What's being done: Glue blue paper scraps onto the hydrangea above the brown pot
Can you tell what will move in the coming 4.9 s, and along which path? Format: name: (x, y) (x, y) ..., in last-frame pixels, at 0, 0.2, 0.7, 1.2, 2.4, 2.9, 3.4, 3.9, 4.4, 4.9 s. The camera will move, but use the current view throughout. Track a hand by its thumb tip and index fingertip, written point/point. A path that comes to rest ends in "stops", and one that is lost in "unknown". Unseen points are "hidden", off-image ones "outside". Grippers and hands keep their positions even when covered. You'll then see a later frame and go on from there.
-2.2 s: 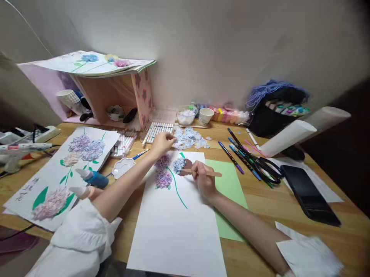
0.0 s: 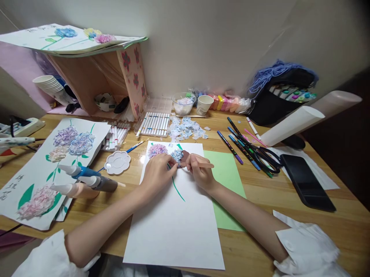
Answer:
wooden craft stick: (202, 165) (202, 165) (199, 162) (199, 162) (210, 161) (212, 161) (196, 168) (201, 165) (199, 167) (206, 168)
left hand: (176, 164)/(175, 167) (176, 163)/(175, 166) (170, 158)/(169, 163) (172, 162)/(172, 168) (175, 129)/(174, 131) (175, 162)/(176, 165) (175, 158)/(176, 160) (179, 173)/(179, 173) (177, 166)/(174, 170) (175, 169)/(173, 172)
right hand: (192, 155)/(190, 172) (192, 155)/(190, 171) (187, 153)/(189, 170) (188, 152)/(189, 169) (202, 150)/(197, 167) (206, 149)/(198, 166) (179, 160)/(184, 160) (183, 158)/(192, 159) (181, 166)/(189, 166) (195, 155)/(190, 174)

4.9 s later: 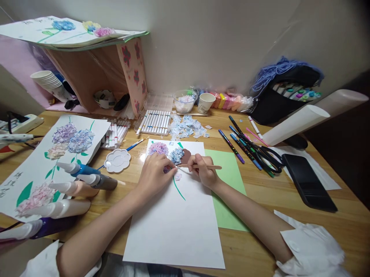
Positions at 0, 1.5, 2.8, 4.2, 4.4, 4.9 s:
wooden craft stick: (207, 167) (201, 162) (203, 172) (230, 161) (235, 161) (230, 156)
white sheet with unfinished hydrangea: (175, 202) (175, 202) (175, 202) (185, 200) (191, 201) (185, 193)
left hand: (176, 168)/(173, 171) (173, 163)/(171, 165) (175, 163)/(173, 165) (150, 155)/(156, 148) (155, 154)/(161, 149) (184, 131)/(184, 129)
right hand: (196, 153)/(191, 173) (190, 150)/(188, 169) (191, 158)/(189, 176) (213, 153)/(221, 154) (218, 155)/(226, 154) (213, 151)/(220, 152)

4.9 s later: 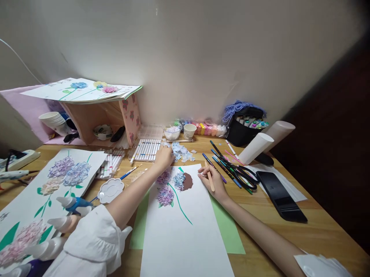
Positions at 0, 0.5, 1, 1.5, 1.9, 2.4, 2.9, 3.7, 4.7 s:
wooden craft stick: (210, 178) (209, 178) (202, 182) (216, 187) (216, 182) (200, 179) (206, 175) (199, 180) (199, 180)
peach paint bottle: (68, 223) (68, 223) (68, 223) (68, 223) (68, 223) (68, 223) (68, 223) (68, 223) (76, 218)
gray paint bottle: (86, 212) (86, 212) (86, 212) (86, 212) (86, 212) (86, 212) (86, 212) (86, 212) (92, 203)
white paint bottle: (49, 249) (49, 249) (49, 249) (49, 249) (49, 249) (49, 249) (49, 249) (49, 249) (79, 232)
purple paint bottle: (35, 268) (35, 268) (35, 268) (35, 268) (35, 268) (35, 268) (35, 268) (35, 268) (63, 245)
green paint bottle: hidden hidden hidden hidden (112, 202) (112, 202) (112, 202) (112, 202) (101, 207)
blue paper flower scrap: hidden (179, 165) (184, 177) (196, 180) (184, 175) (182, 176) (181, 176) (210, 180) (210, 180)
left hand: (174, 156)/(174, 155) (178, 161)/(175, 162) (183, 178)/(181, 179) (197, 180)/(194, 183) (187, 173)/(184, 176) (181, 174)/(181, 176) (181, 176)/(180, 177) (57, 263)/outside (89, 230)/(78, 207)
right hand: (199, 174)/(205, 175) (197, 173)/(203, 173) (186, 178)/(194, 180) (199, 184)/(207, 184) (202, 175)/(208, 176) (184, 175)/(191, 176) (200, 165)/(193, 170) (106, 234)/(103, 188) (84, 216)/(80, 201)

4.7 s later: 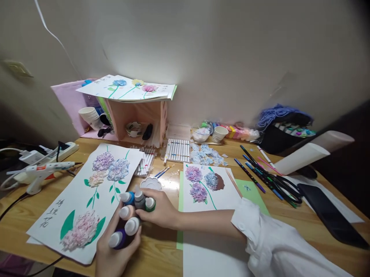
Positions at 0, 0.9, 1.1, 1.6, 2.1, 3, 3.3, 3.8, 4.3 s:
blue paint bottle: (128, 199) hidden hidden (247, 136) (243, 135) (243, 139) stops
peach paint bottle: (127, 213) (249, 127) hidden hidden hidden (245, 135) stops
gray paint bottle: (140, 200) (264, 126) (261, 127) (257, 132) (256, 135) (257, 137) (261, 134) (252, 141) (252, 141)
white paint bottle: (132, 227) (253, 134) (250, 133) (243, 135) (240, 133) (238, 134) (236, 134) (235, 132) (233, 136)
purple paint bottle: (119, 238) (250, 132) (247, 132) (242, 134) (240, 133) (240, 134) (238, 133) (239, 135) (235, 132)
green paint bottle: (150, 205) (266, 136) (263, 135) (259, 140) (261, 141) (267, 137) (265, 139) (262, 143) (262, 143)
left hand: (138, 225)/(125, 202) (255, 139)/(258, 126) (252, 138)/(254, 129) (246, 140)/(245, 132) (242, 139)/(238, 129) (240, 139)/(241, 134) (238, 138)/(239, 133) (237, 142)/(233, 136) (231, 138)/(227, 137)
right hand: (137, 213)/(132, 198) (255, 130)/(255, 126) (253, 131)/(253, 125) (250, 136)/(250, 132) (254, 135)/(255, 131) (268, 129)/(267, 128) (258, 128)/(268, 117) (243, 131)/(241, 128) (242, 130)/(242, 127)

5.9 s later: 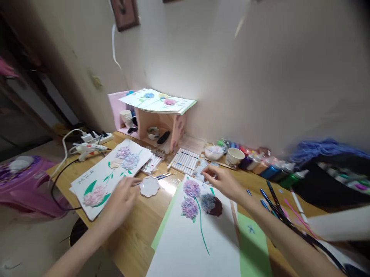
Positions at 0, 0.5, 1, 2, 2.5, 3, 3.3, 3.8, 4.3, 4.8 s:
finished hydrangea picture with large pink flower: (110, 175) (102, 176) (99, 177) (138, 181) (137, 181) (137, 181) (162, 175) (158, 172) (129, 180) (131, 193)
finished hydrangea picture with small flowers: hidden (110, 210) (100, 215) (107, 218) (184, 174) (198, 172) (199, 141) (171, 151) (145, 160) (152, 179)
left hand: (135, 188)/(139, 184) (73, 205)/(80, 202) (77, 199)/(85, 194) (110, 185)/(116, 179) unknown
right hand: (203, 174)/(202, 177) (145, 152)/(145, 150) (145, 154)/(147, 156) (185, 171)/(180, 172) (206, 173)/(202, 174) (208, 175)/(204, 173) (212, 166)/(207, 164) (208, 159)/(201, 160) (181, 182)/(180, 176) (176, 197)/(176, 189)

